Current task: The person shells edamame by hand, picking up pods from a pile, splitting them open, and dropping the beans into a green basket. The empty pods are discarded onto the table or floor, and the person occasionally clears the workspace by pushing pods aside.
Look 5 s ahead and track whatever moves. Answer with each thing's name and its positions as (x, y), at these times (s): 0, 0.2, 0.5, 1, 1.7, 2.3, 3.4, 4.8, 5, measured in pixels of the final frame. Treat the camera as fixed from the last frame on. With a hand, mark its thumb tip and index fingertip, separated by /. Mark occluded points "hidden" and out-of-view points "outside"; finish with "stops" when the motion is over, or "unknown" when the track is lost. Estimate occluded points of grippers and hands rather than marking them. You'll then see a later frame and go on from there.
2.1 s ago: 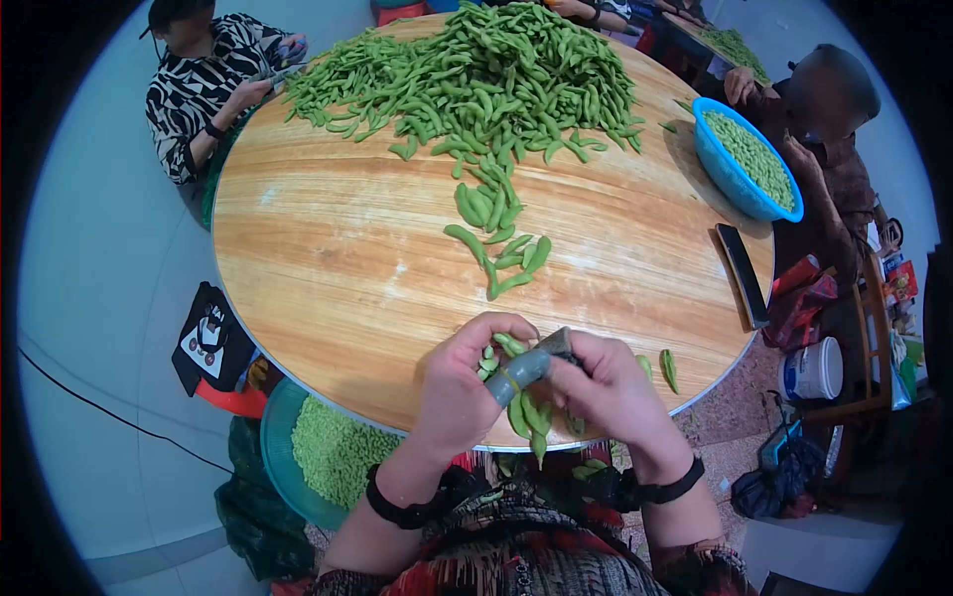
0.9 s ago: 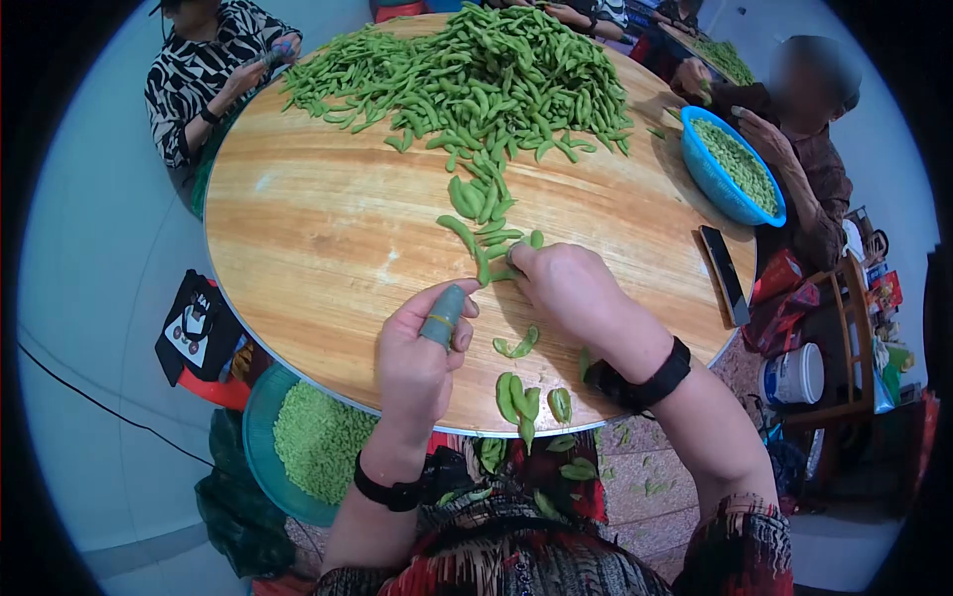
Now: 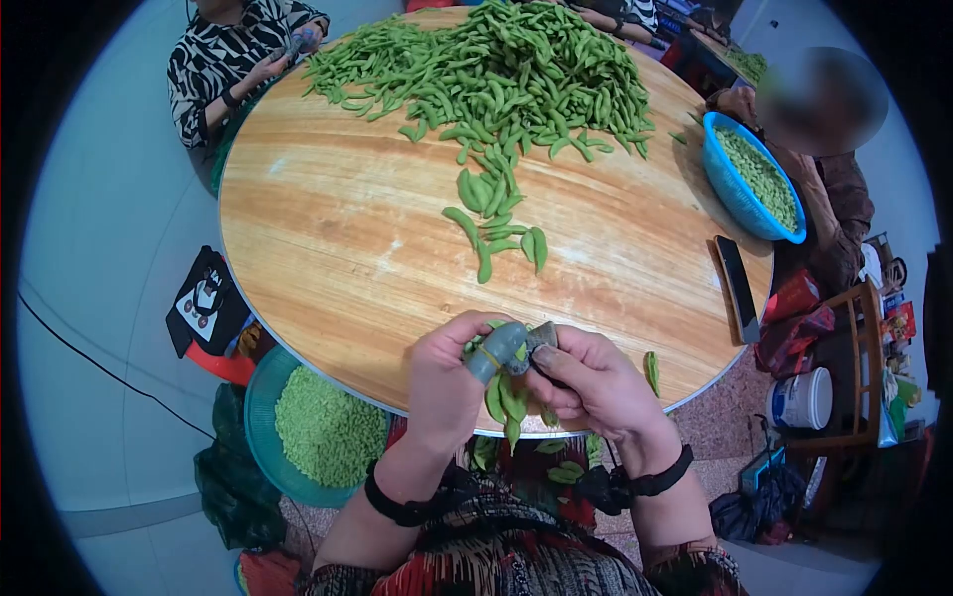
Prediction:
green edamame pod: (484, 262) (484, 262) (484, 262) (484, 262) (486, 262) (487, 367) (503, 334) hidden hidden
broad edamame pod: (539, 249) (539, 249) (539, 249) (539, 249) (539, 249) (539, 249) (539, 249) (492, 332) (481, 333)
left hand: (509, 337)/(515, 328) (516, 355)/(520, 349) (523, 349)/(519, 322) (514, 360)/(526, 309) (261, 382)/(253, 369) (463, 346)/(480, 339) (487, 347)/(501, 302) (470, 310)/(488, 294) (464, 315)/(479, 311)
right hand: (541, 352)/(536, 375) (540, 356)/(531, 374) (539, 348)/(531, 362) (531, 334)/(526, 341) (476, 284)/(505, 281) (498, 380)/(493, 396) (543, 323)/(546, 328) (502, 329)/(503, 342) (512, 340)/(502, 367)

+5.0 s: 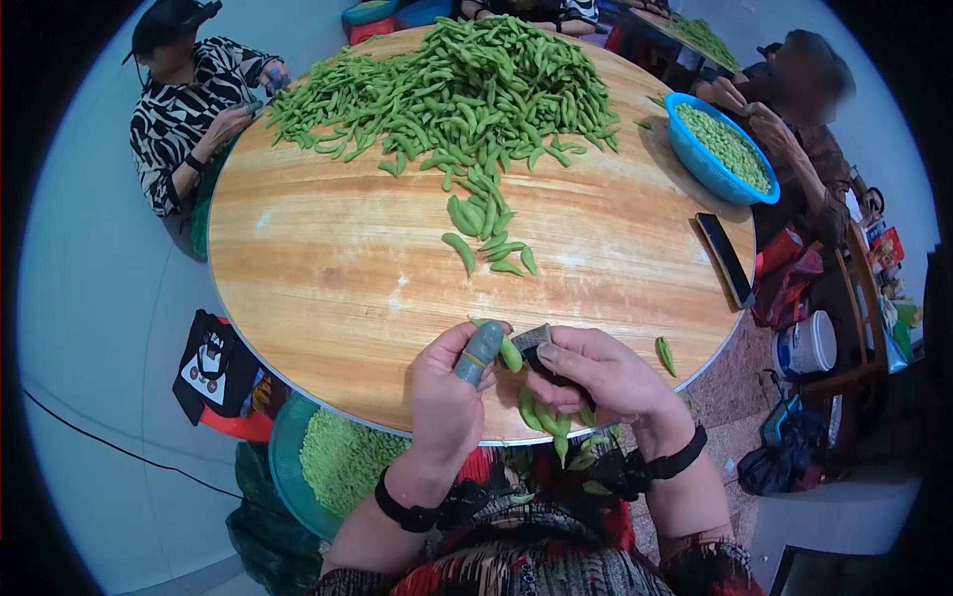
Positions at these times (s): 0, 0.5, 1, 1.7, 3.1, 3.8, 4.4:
broad edamame pod: (508, 352) (535, 368) (500, 324) hidden hidden hidden hidden
slim edamame pod: (529, 259) (529, 259) (529, 259) (534, 329) (513, 358) hidden hidden
green edamame pod: (506, 249) (506, 249) (506, 249) (506, 249) (505, 249) (511, 351) (497, 334)
left hand: (490, 339)/(502, 332) (529, 349)/(537, 341) (488, 322)/(494, 302) (539, 365)/(532, 331) (517, 362)/(530, 334) (495, 339)/(499, 327) (515, 356)/(511, 329)
right hand: (539, 353)/(535, 379) (554, 364)/(562, 390) (519, 323)/(529, 327) (544, 330)/(545, 339) (529, 258)/(536, 262) (545, 358)/(552, 389) (531, 349)/(534, 370)

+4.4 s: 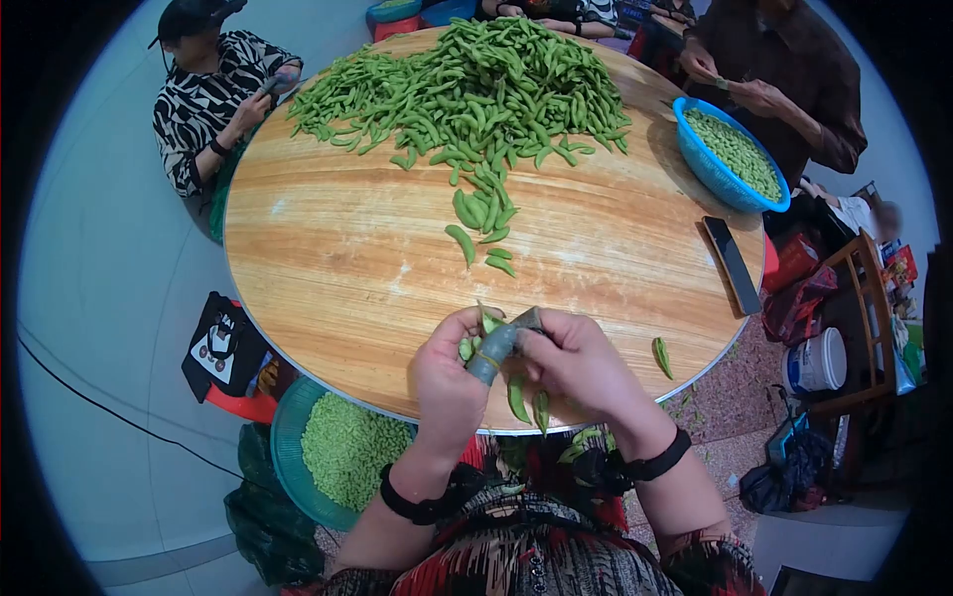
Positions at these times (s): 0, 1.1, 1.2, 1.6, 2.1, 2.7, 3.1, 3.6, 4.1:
green edamame pod: (500, 265) (516, 334) (487, 339) (499, 338) (486, 326) hidden hidden hidden hidden
short edamame pod: (499, 253) (499, 253) (499, 253) (499, 253) (499, 253) (490, 305) (491, 349) (498, 357) (502, 363)
left hand: (503, 342)/(500, 315) (496, 343)/(504, 314) (496, 344)/(497, 321) (492, 339)/(495, 332) (484, 338)/(482, 319) (474, 335)/(484, 300) (476, 344)/(476, 328) (485, 362)/(487, 338) (499, 375)/(502, 347)
right hand: (519, 337)/(521, 358) (528, 332)/(537, 325) (531, 329)/(537, 333) (522, 349)/(528, 375) (505, 326)/(506, 348) (502, 316)/(506, 325) (516, 346)/(515, 377) (514, 350)/(507, 367) (530, 345)/(526, 374)

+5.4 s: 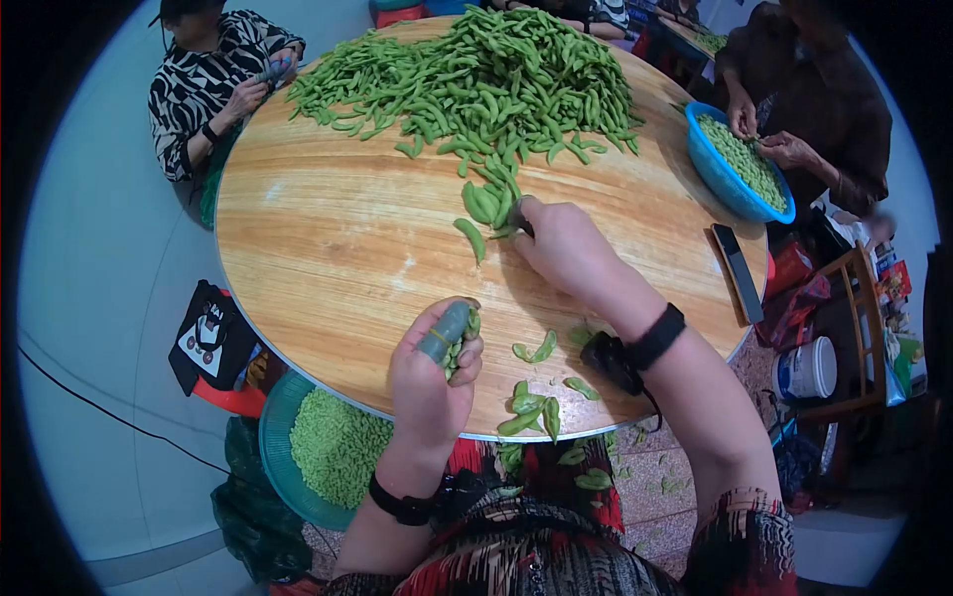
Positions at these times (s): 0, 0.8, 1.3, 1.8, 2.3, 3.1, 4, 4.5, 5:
green edamame pod: (505, 231) (496, 337) (522, 353) (472, 323) (498, 365) hidden hidden hidden hidden
long curved edamame pod: (472, 235) (472, 235) (472, 235) (472, 235) (436, 244) (531, 370) (516, 321) (514, 312) (507, 300)
left hand: (455, 318)/(464, 297) (467, 320)/(479, 306) (511, 340)/(515, 334) (464, 342)/(470, 300) (474, 344)/(473, 312) (517, 338)/(518, 339) (512, 314)/(517, 292) (517, 311)/(528, 291) (506, 314)/(509, 291)
right hand: (516, 232)/(526, 228) (512, 340)/(519, 359) (538, 346)/(539, 376) (493, 238)/(491, 231) (458, 254)/(466, 244) (552, 366)/(547, 393) (531, 342)/(552, 348) (531, 343)/(541, 341) (523, 346)/(533, 345)

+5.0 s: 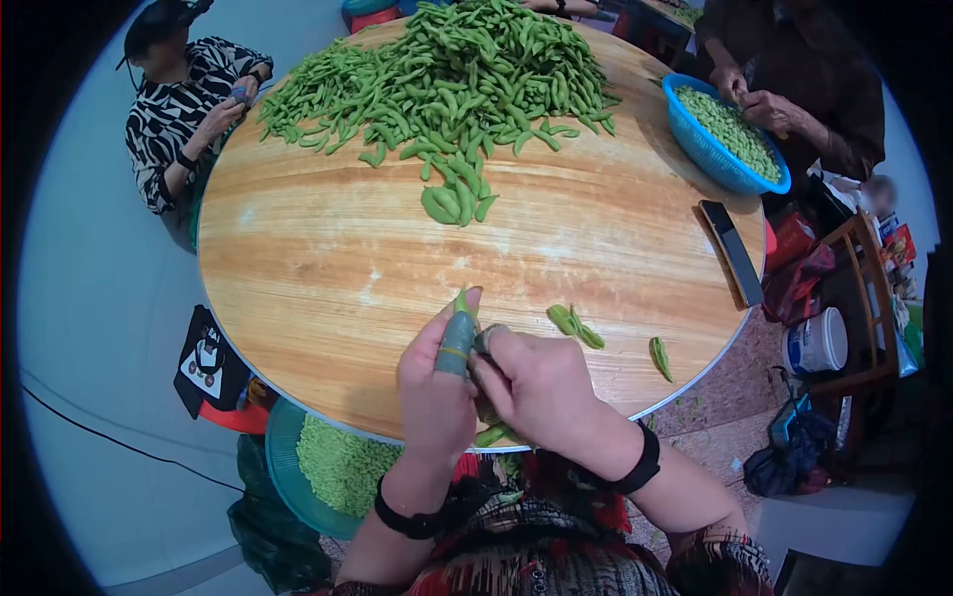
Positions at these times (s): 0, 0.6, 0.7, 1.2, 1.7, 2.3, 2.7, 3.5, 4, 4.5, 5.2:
long curved edamame pod: (465, 310) (502, 368) (509, 359) (479, 311) hidden hidden hidden hidden hidden hidden hidden
green edamame pod: hidden hidden hidden hidden hidden hidden (482, 351) (482, 351) (482, 351) (482, 351) (510, 363)
handful of edamame pods: hidden hidden hidden hidden hidden (465, 161) (472, 163) (485, 263) stops
left hand: (464, 326)/(470, 299) (494, 372)/(478, 295) (503, 370)/(491, 301) (439, 365)/(437, 335) (313, 458)/(313, 446) (428, 469)/(431, 461) (413, 372)/(405, 340) (467, 388)/(466, 358) (409, 413)/(397, 393) (227, 455)/(194, 422) (497, 391)/(494, 366)
right hand: (483, 359)/(494, 356) (500, 329)/(489, 322) (499, 321)/(490, 318) (470, 264)/(479, 267) (523, 281)/(519, 269) (474, 184)/(481, 171) (503, 148)/(492, 130) (558, 264)/(537, 242) (569, 352)/(560, 322) (533, 363)/(534, 344) (568, 347)/(583, 332)

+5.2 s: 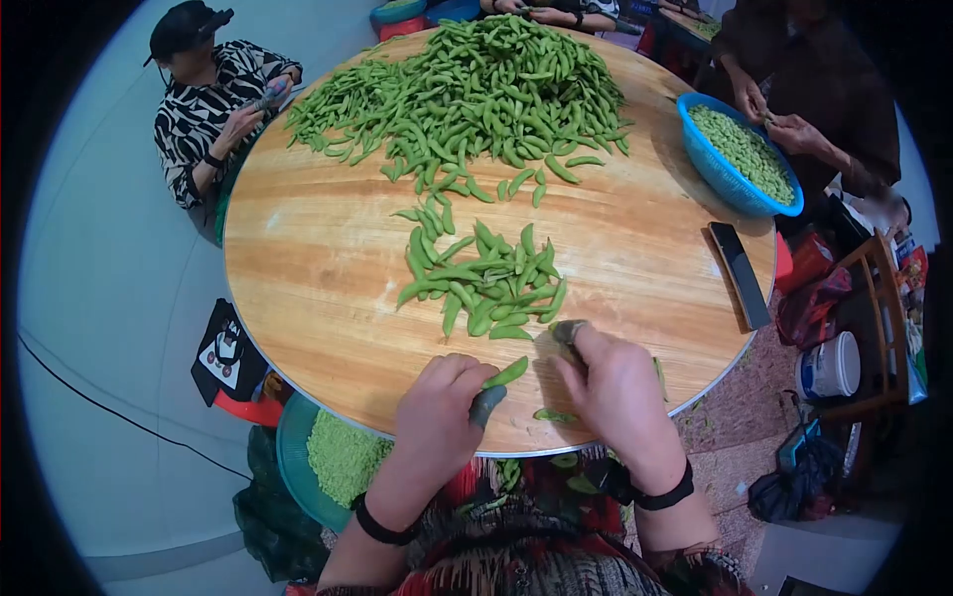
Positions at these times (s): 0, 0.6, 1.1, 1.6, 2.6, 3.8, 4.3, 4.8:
green edamame pod: (506, 372) (487, 373) (487, 373) (487, 373) (520, 336) (481, 345) (508, 388) (521, 488)
left hand: (493, 398)/(491, 374) (367, 427)/(410, 405) (414, 430)/(418, 415) (431, 449)/(440, 438) (513, 336)/(514, 322) (486, 354)/(502, 330) (501, 404)/(504, 345) (389, 367)/(389, 355)
right hand: (561, 361)/(576, 347) (526, 375)/(544, 374) (533, 389)/(550, 381) (553, 378)/(559, 363) (560, 349)/(557, 363) (519, 354)/(520, 367) (519, 364)/(519, 337) (521, 449)/(526, 442)

